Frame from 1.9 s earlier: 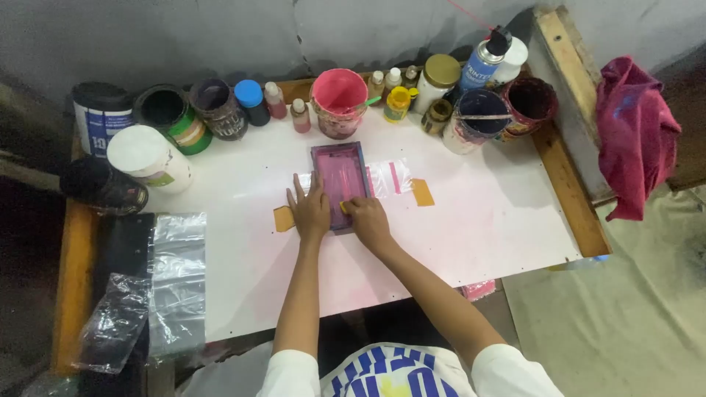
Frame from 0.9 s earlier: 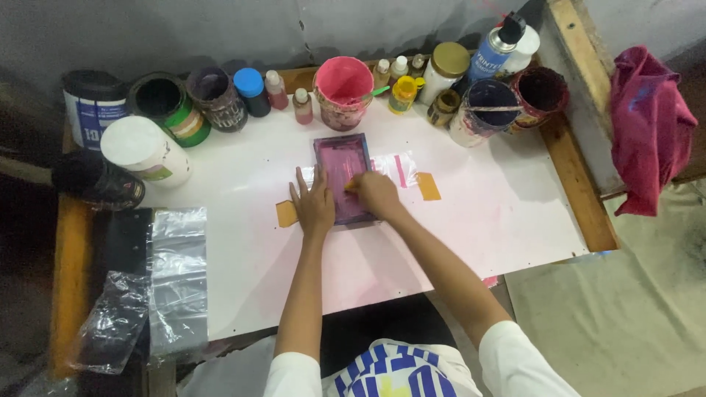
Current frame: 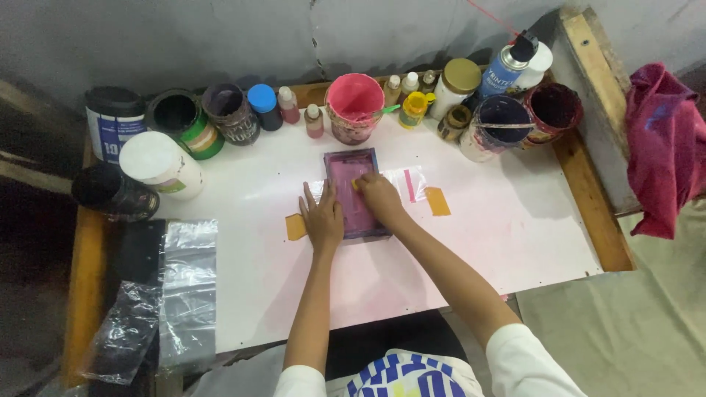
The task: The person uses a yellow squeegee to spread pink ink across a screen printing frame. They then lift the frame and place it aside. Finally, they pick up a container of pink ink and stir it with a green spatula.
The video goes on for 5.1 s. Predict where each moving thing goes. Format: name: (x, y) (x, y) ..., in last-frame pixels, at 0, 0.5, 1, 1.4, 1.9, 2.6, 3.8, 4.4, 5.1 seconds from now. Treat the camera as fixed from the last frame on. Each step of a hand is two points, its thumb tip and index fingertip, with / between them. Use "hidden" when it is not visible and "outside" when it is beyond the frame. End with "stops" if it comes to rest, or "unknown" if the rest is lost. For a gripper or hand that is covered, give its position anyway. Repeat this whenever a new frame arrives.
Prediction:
yellow squeegee: (357, 184) (362, 212) (355, 202) (354, 195) (354, 187) (353, 189) (360, 229) (366, 228) (366, 228)
left hand: (335, 203)/(335, 178) (334, 203)/(333, 179) (334, 203)/(333, 177) (335, 204)/(335, 179) (337, 205)/(334, 180) (338, 206)/(333, 181) (339, 204)/(333, 180) (341, 209)/(328, 199) (337, 210)/(331, 204)
right hand: (363, 186)/(357, 184) (367, 218)/(363, 217) (349, 205)/(357, 204) (357, 195)/(362, 191) (349, 187)/(358, 185) (357, 189)/(353, 190) (365, 240)/(359, 226) (420, 201)/(426, 191) (418, 203)/(423, 195)

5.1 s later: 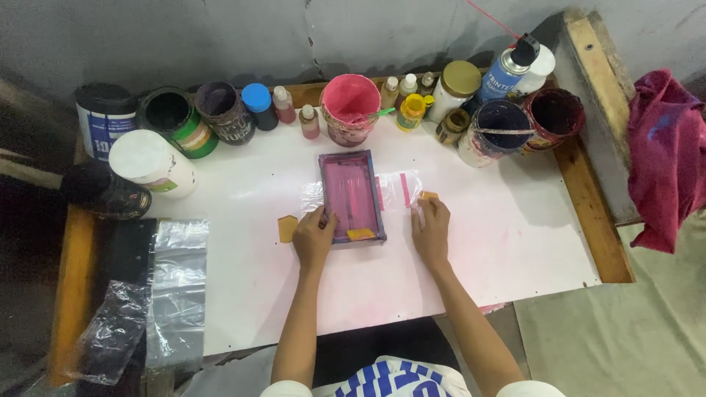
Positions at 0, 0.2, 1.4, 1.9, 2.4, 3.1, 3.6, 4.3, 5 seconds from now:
small screen printing frame: (352, 197) (352, 196) (334, 200) (317, 208) (322, 205) (322, 201) (319, 203) stops
yellow squeegee: (361, 234) (361, 234) (340, 241) (326, 247) (329, 243) (328, 238) (326, 238) (321, 237) (319, 230)
left hand: (331, 215)/(325, 208) (331, 215)/(324, 207) (313, 220)/(306, 213) (295, 225)/(291, 219) (301, 222)/(297, 214) (302, 218)/(295, 211) (298, 251)/(293, 223) (335, 242)/(292, 207) (337, 242)/(293, 210)
right hand: (414, 210)/(419, 201) (414, 210)/(420, 202) (417, 211)/(419, 203) (419, 210)/(420, 201) (418, 211)/(420, 200) (417, 212)/(420, 201) (415, 210)/(430, 194) (329, 246)/(323, 237) (321, 232)/(319, 227)

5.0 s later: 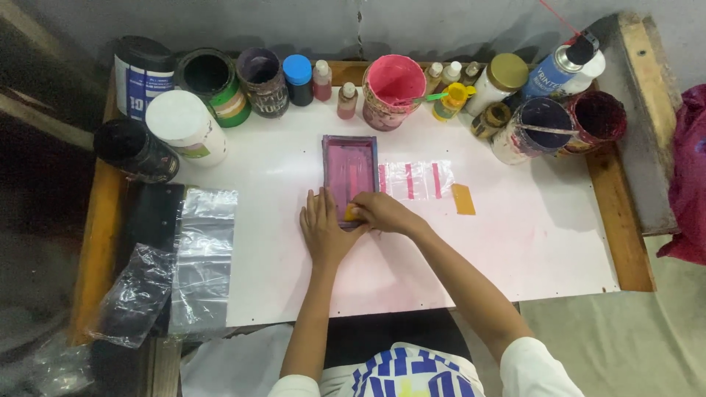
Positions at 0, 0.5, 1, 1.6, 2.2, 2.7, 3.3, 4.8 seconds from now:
yellow squeegee: (353, 212) (363, 175) (366, 167) (351, 200) (353, 173) (353, 173) (353, 169) (356, 178)
left hand: (369, 225)/(329, 188) (372, 227)/(327, 187) (374, 228)/(327, 188) (362, 223)/(328, 190) (369, 224)/(330, 190) (327, 183)/(331, 160) (345, 196)/(331, 162) (329, 187)/(327, 162)
right hand: (355, 213)/(352, 209) (362, 172)/(364, 170) (369, 169)/(371, 163) (355, 211)/(349, 205) (357, 184)/(353, 178) (357, 181)/(355, 177) (360, 176)/(355, 171) (365, 186)/(358, 182)

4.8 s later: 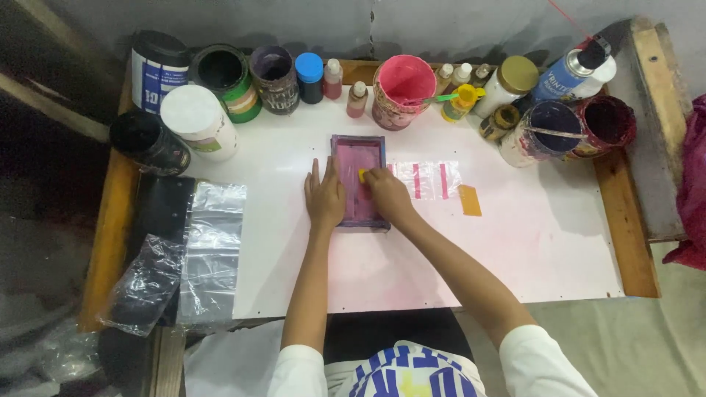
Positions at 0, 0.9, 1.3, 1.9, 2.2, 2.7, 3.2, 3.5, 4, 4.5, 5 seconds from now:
yellow squeegee: (364, 175) (370, 176) (361, 179) (360, 173) (358, 154) (358, 182) (358, 202) (358, 199) (360, 204) (356, 200) (362, 192)
left hand: (337, 183)/(336, 158) (338, 183)/(337, 158) (338, 184)/(337, 158) (338, 184)/(337, 158) (338, 185)/(337, 158) (337, 184)/(336, 159) (338, 184)/(338, 159) (341, 196)/(337, 164) (370, 225)/(340, 181) (372, 225)/(339, 181) (375, 226)/(337, 180)
right hand: (373, 183)/(366, 179) (369, 178)/(374, 182) (357, 174)/(360, 180) (357, 173)/(360, 177) (363, 157)/(357, 153) (365, 189)/(356, 184) (367, 209)/(357, 205) (366, 204)/(358, 202) (367, 222)/(361, 209) (361, 206)/(354, 202) (373, 191)/(359, 192)

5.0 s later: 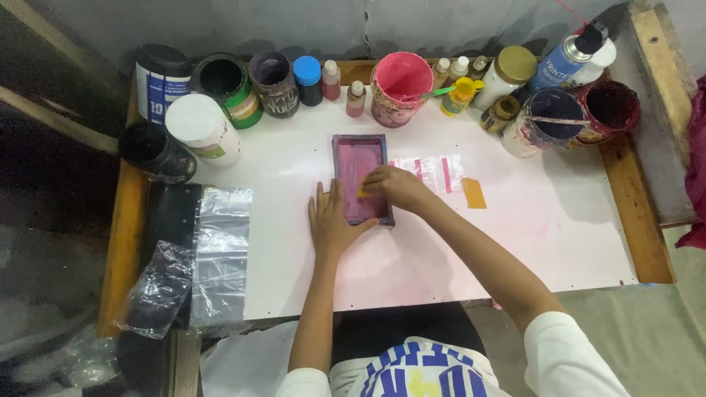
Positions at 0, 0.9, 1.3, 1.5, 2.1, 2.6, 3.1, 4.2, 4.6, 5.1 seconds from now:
yellow squeegee: (364, 190) (362, 157) (364, 184) (364, 200) (361, 158) (367, 192) (367, 169) (363, 163) (359, 165) (357, 181)
right hand: (375, 188)/(362, 190) (366, 160)/(364, 160) (370, 188)/(366, 188) (369, 207)/(367, 203) (366, 164)/(362, 160) (371, 202)/(371, 200) (364, 178)/(373, 176) (367, 167)/(371, 167) (357, 170)/(361, 172) (359, 191)/(360, 186)

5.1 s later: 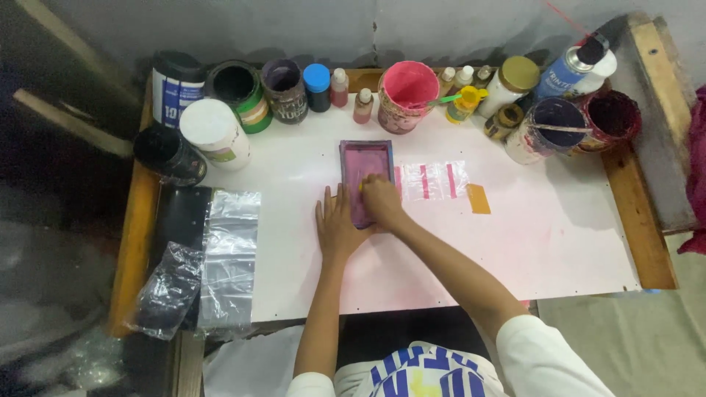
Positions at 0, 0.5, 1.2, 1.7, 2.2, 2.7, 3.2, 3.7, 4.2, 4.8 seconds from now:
yellow squeegee: (364, 184) (367, 186) (366, 187) (372, 173) (373, 169) (374, 211) (373, 185) (370, 188) (367, 165) (367, 205)
right hand: (366, 194)/(367, 190) (369, 190)/(365, 189) (369, 192)/(367, 191) (377, 178)/(372, 177) (378, 170)/(375, 171) (375, 229)/(377, 215) (371, 192)/(375, 193) (365, 192)/(371, 196) (374, 164)/(369, 165) (374, 209)/(370, 208)

